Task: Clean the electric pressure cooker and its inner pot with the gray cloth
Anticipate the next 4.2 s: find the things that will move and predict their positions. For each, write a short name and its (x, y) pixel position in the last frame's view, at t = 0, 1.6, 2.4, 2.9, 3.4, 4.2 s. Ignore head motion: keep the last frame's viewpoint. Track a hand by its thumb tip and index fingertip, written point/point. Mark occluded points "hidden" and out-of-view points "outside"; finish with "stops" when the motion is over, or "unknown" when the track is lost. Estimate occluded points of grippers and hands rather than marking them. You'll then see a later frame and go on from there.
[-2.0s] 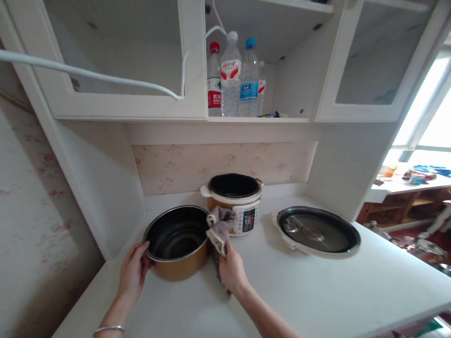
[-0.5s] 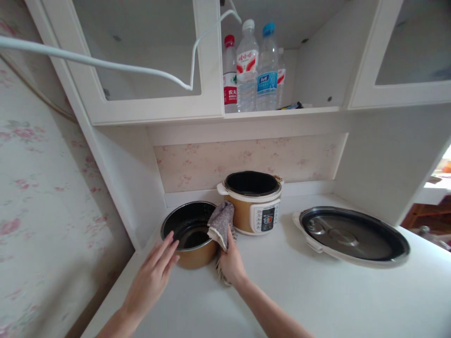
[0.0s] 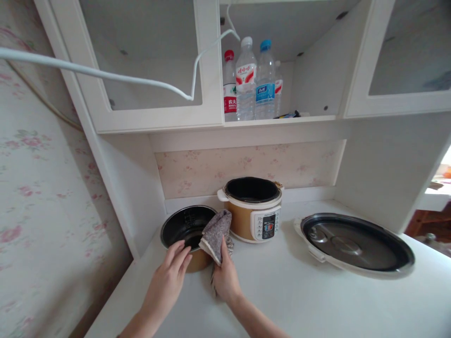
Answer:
gold inner pot with black interior: (189, 236) (192, 238) (193, 234) (184, 248) (187, 237) (192, 240)
gray patterned cloth: (217, 238) (220, 240) (222, 241) (218, 240) (213, 255) (282, 304)
left hand: (189, 259)/(191, 246) (178, 248)/(181, 242) (197, 254)/(198, 253) (164, 271)/(173, 261) (186, 271)/(193, 252) (173, 248)/(170, 241)
right hand: (220, 266)/(223, 235) (220, 268)/(225, 237) (221, 267)/(225, 239) (220, 267)/(222, 238) (202, 286)/(210, 255) (287, 277)/(277, 266)

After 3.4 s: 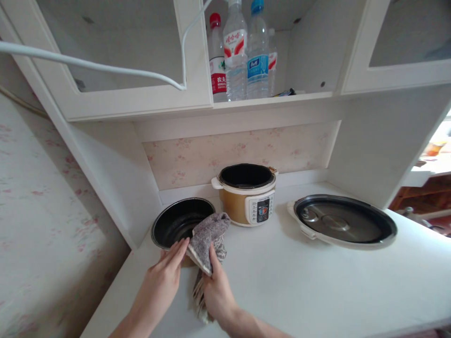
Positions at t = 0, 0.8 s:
gray patterned cloth: (209, 242) (276, 281)
left hand: (182, 260)/(188, 241) (169, 238)/(166, 232)
right hand: (199, 272)/(206, 242) (281, 256)/(271, 248)

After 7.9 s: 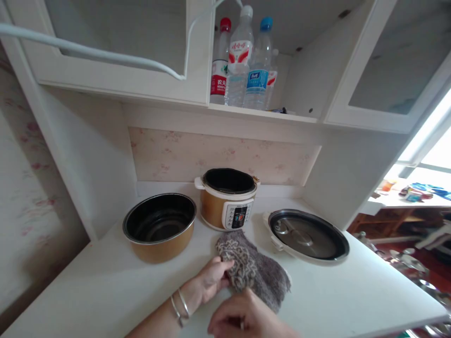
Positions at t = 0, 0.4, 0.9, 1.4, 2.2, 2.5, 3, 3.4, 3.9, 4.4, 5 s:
gold inner pot with black interior: (161, 227) (161, 227) (160, 226) (165, 180) (231, 169) (229, 176) (230, 181) (226, 180) stops
pressure cooker lid: (307, 236) (307, 236) (307, 236) (307, 236) (307, 236) (307, 236) (307, 236) (307, 236) (307, 234) (306, 233) (306, 224)
left hand: (237, 259)/(237, 260) (118, 233)/(122, 232) (131, 217)/(126, 229) (126, 169)/(123, 183) (211, 159)/(212, 166) (210, 169)/(208, 176) (208, 176)/(206, 185) (199, 182)/(198, 181) (199, 181)/(198, 177) (193, 178)/(192, 175) (191, 179)/(193, 176)
right hand: (217, 309)/(207, 322) (198, 226)/(197, 218) (190, 219)/(190, 220) (208, 176)/(205, 176) (257, 159)/(255, 157) (253, 167)/(252, 166) (252, 175)/(254, 175) (303, 286)/(303, 295) unknown

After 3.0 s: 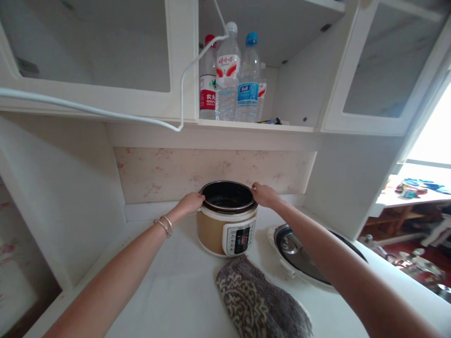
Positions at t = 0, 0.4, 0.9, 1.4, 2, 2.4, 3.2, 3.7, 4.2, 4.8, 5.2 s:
pressure cooker lid: (307, 254) (307, 254) (316, 256) (321, 257) (321, 246) (299, 228) (258, 192) (219, 197) (219, 195) (221, 196) (222, 198)
left hand: (204, 196)/(202, 206) (194, 204)/(193, 202) (193, 203)/(192, 197) (187, 199)/(186, 195) stops
right hand: (252, 190)/(253, 189) (331, 335)/outside unknown

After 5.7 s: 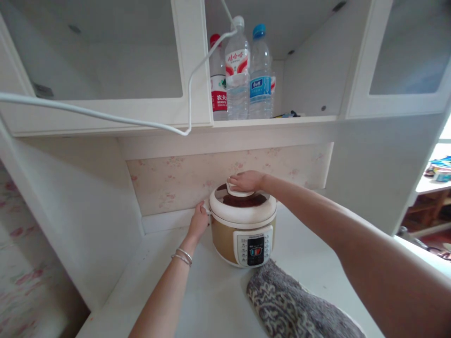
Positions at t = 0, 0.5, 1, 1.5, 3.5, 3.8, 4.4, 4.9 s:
gray patterned cloth: (296, 306) (296, 306) (311, 316) (328, 294) (255, 200) (251, 204) (234, 192) (226, 186)
right hand: (231, 188)/(229, 184) (263, 279)/(258, 270) outside/(297, 316) (337, 297)/(312, 279) (245, 186)/(234, 184) (283, 208)/(277, 209) (297, 298)/(295, 308) (291, 303)/(289, 310)

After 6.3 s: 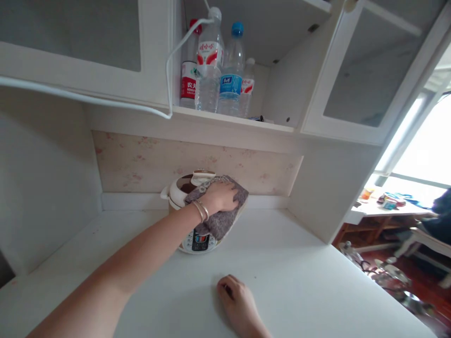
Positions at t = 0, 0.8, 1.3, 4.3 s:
gray patterned cloth: (220, 207) (184, 220) (198, 239) (306, 289)
left hand: (238, 202)/(236, 195) (188, 225)/(189, 208) (212, 249)/(218, 235) (233, 219)/(233, 218)

